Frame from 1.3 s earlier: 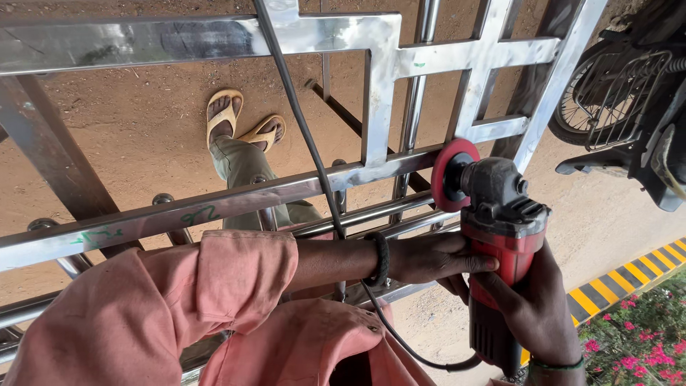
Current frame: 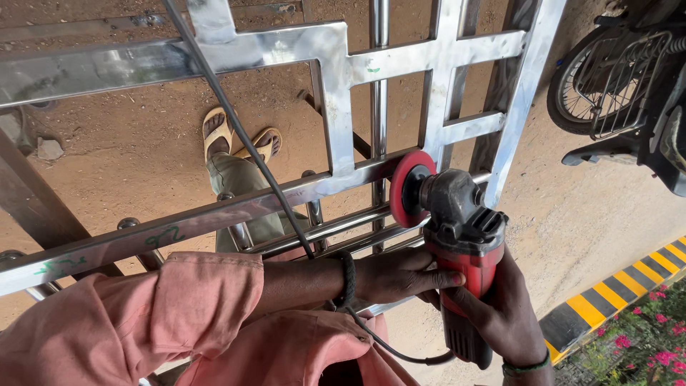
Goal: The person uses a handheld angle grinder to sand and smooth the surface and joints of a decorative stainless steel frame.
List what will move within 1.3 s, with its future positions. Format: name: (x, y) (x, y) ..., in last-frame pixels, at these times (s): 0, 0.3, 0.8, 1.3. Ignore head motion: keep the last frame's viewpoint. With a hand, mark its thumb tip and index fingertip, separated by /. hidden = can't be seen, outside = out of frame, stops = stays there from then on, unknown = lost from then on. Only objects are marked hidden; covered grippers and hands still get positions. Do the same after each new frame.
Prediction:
red and black angle grinder: (463, 241) (500, 212) (446, 237) (355, 301)
left hand: (461, 273)/(459, 275) (478, 241)/(476, 237) (427, 266)/(430, 253) (324, 331)/(331, 297)
right hand: (452, 278)/(467, 235) (468, 249)/(494, 211) (446, 276)/(476, 228) outside/(420, 312)

